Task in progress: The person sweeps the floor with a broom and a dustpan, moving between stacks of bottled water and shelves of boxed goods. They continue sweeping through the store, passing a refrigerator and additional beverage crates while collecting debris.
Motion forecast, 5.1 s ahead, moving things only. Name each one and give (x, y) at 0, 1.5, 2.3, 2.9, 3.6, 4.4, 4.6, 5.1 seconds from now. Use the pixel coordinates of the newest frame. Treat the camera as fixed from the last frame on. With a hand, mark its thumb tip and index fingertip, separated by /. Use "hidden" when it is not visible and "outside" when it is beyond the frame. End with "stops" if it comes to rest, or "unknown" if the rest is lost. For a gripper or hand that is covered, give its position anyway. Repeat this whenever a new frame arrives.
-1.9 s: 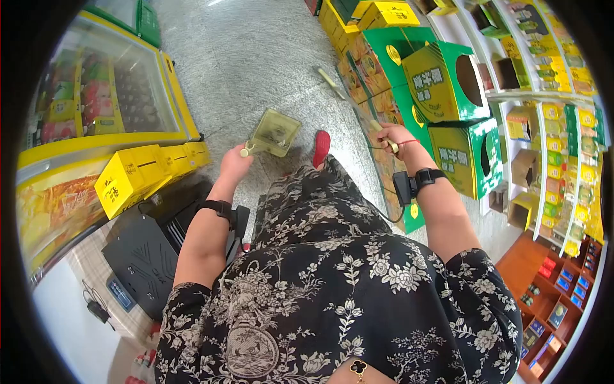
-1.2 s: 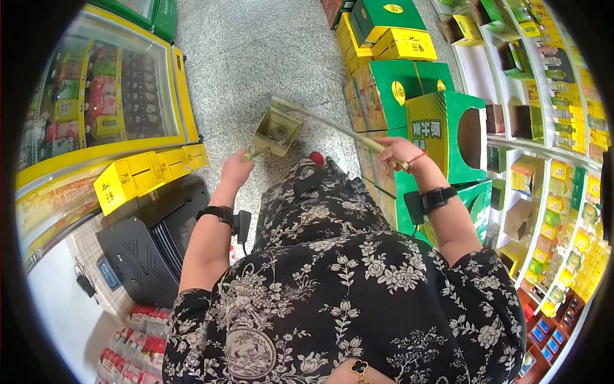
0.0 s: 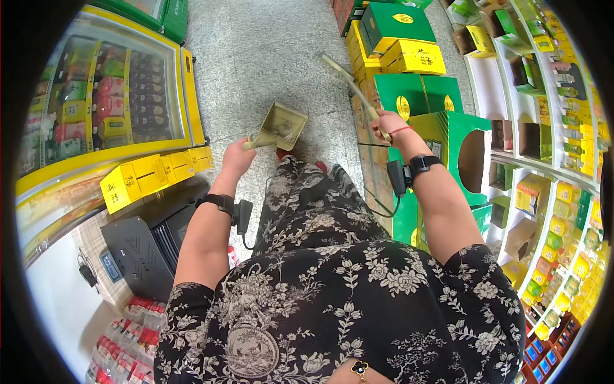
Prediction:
pale green long-handled dustpan: (281, 129) (232, 98) (221, 75) (223, 60) (203, 53) (179, 47) (176, 44) (173, 33)
pale green broom: (357, 90) (270, 83) (269, 24) (253, 2) (225, 11) (200, 14) (195, 7) (191, 3)
left hand: (253, 150)/(253, 142) (212, 127)/(210, 118) (205, 110)/(202, 108) (206, 92)/(205, 93) (187, 79)/(188, 82) (168, 72)/(168, 75) (166, 69)/(166, 71) (167, 53)/(165, 58)
right hand: (371, 125)/(373, 111) (312, 97)/(311, 89) (290, 35)/(288, 34) (285, 2)/(279, 4) outside outside/(223, 2) outside outside/(209, 0)

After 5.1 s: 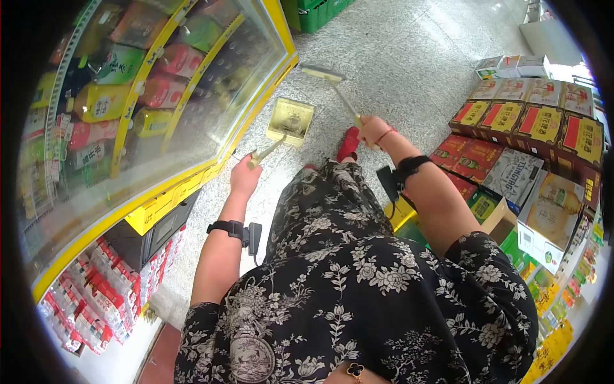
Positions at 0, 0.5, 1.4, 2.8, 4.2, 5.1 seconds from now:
pale green long-handled dustpan: (289, 125) (312, 102) (359, 61) (372, 8) (433, 2) outside
pale green broom: (345, 100) (383, 86) (422, 81) (439, 11) (472, 22) (492, 20)
left hand: (259, 167)/(255, 156) (279, 140)/(274, 132) (321, 79)/(315, 72) (340, 10)/(336, 7) outside outside
right hand: (358, 137)/(358, 129) (426, 125)/(413, 107) (452, 121)/(442, 104) (448, 35)/(445, 30) (485, 45)/(478, 40) (493, 30)/(491, 30)

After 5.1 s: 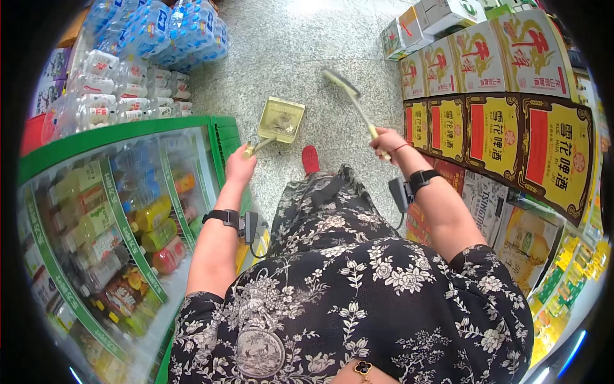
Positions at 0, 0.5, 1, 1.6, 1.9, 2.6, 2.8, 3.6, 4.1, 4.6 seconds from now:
pale green long-handled dustpan: (281, 123) (285, 102) (308, 86) (336, 59) (341, 53) (323, 27) (311, 21) (300, 1) outside outside
pale green broom: (360, 109) (347, 106) (412, 81) (404, 58) (420, 40) (390, 13) outside outside outside outside
left hand: (254, 157)/(248, 144) (252, 132)/(248, 119) (266, 115)/(263, 105) (302, 81)/(297, 73) (308, 74)/(302, 65) (297, 47)/(290, 41) (283, 39)/(277, 36) (280, 19)/(272, 17) (288, 12)/(282, 14) (290, 3)/(283, 5)
right hand: (371, 144)/(369, 137) (390, 157)/(385, 136) (412, 110)/(415, 107) (446, 97)/(434, 83) (430, 70)/(427, 64) (435, 45)/(426, 39) (411, 20)/(408, 16) outside outside outside

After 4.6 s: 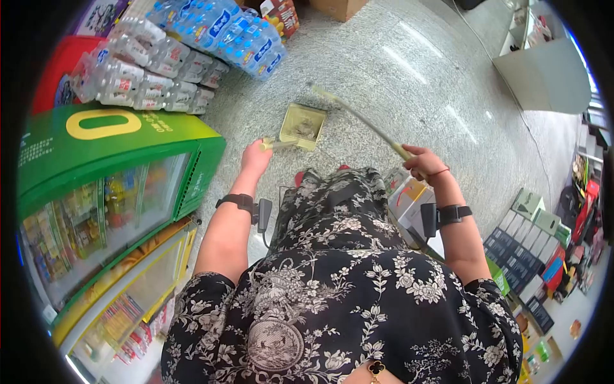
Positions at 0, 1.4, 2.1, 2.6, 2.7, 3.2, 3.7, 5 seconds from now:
pale green long-handled dustpan: (301, 129) (234, 112) (234, 128) (232, 155) (229, 158) (215, 170) (201, 171) (226, 256)
pale green broom: (366, 123) (296, 51) (238, 67) (234, 102) (235, 108) (187, 101) (191, 100) (183, 218)
left hand: (269, 151)/(268, 144) (228, 144)/(228, 139) (243, 155)/(238, 155) (248, 172)/(243, 173) (246, 175)/(241, 176) (232, 186)/(228, 187) (219, 184)/(216, 188) (241, 259)/(239, 261)
right hand: (406, 166)/(402, 148) (328, 64)/(324, 59) (280, 40)/(267, 44) (264, 75)/(255, 82) (257, 72)/(250, 81) (210, 68)/(206, 72) (206, 72)/(202, 79) (175, 187)/(178, 188)

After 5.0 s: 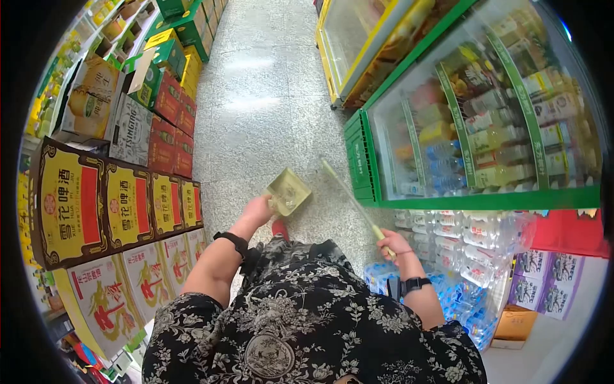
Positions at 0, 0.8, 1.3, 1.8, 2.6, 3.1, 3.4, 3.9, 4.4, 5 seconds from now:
pale green long-handled dustpan: (287, 193) (255, 162) (270, 124) (268, 109) (228, 75) (226, 68) (234, 54) (248, 34) (246, 19) (237, 13)
pale green broom: (355, 202) (313, 153) (337, 107) (319, 96) (281, 72) (279, 44) (297, 38) (281, 24) (302, 9) (266, 4)
left hand: (272, 210)/(272, 197) (243, 181)/(240, 172) (258, 143)/(252, 139) (258, 122)/(253, 120) (221, 87)/(221, 84) (217, 79)/(215, 76) (221, 66)/(220, 65) (236, 42)/(233, 42) (238, 26)/(235, 27) (231, 18)/(229, 19)
right hand: (378, 244)/(375, 231) (358, 175)/(350, 167) (355, 128)/(353, 124) (363, 110)/(355, 106) (307, 77)/(307, 79) (306, 48)/(305, 49) (304, 47)/(306, 46) (313, 25)/(309, 29) (309, 13)/(310, 14) (290, 1)/(289, 5)

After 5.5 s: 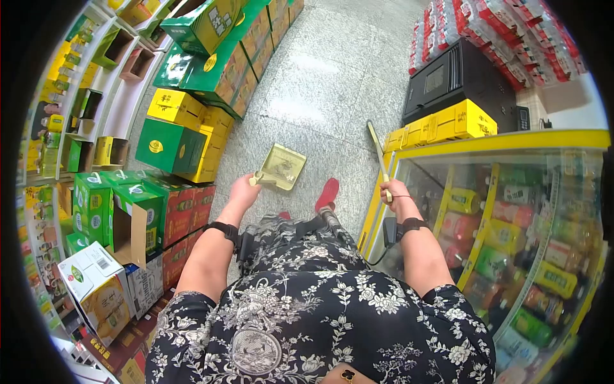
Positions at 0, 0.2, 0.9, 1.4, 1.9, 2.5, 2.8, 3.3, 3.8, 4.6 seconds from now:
pale green long-handled dustpan: (281, 169) (300, 149) (331, 111) (338, 72) (337, 49) (349, 33) (365, 20) (367, 2) outside outside
pale green broom: (381, 162) (373, 146) (407, 106) (398, 86) (395, 61) (418, 45) (401, 31) (424, 16) outside outside
left hand: (259, 185)/(257, 175) (274, 169)/(270, 159) (306, 119)/(301, 114) (318, 81)/(315, 77) (322, 57)/(319, 52) (331, 37)/(326, 35) (350, 23)/(346, 22) (357, 3)/(352, 2) outside outside
right hand: (381, 185)/(383, 182) (380, 176)/(380, 172) (422, 139)/(417, 130) (412, 109)/(411, 107) (425, 85)/(418, 84) (425, 60)/(426, 60) (433, 47)/(425, 48) (441, 28)/(439, 30) (412, 5)/(409, 7) outside

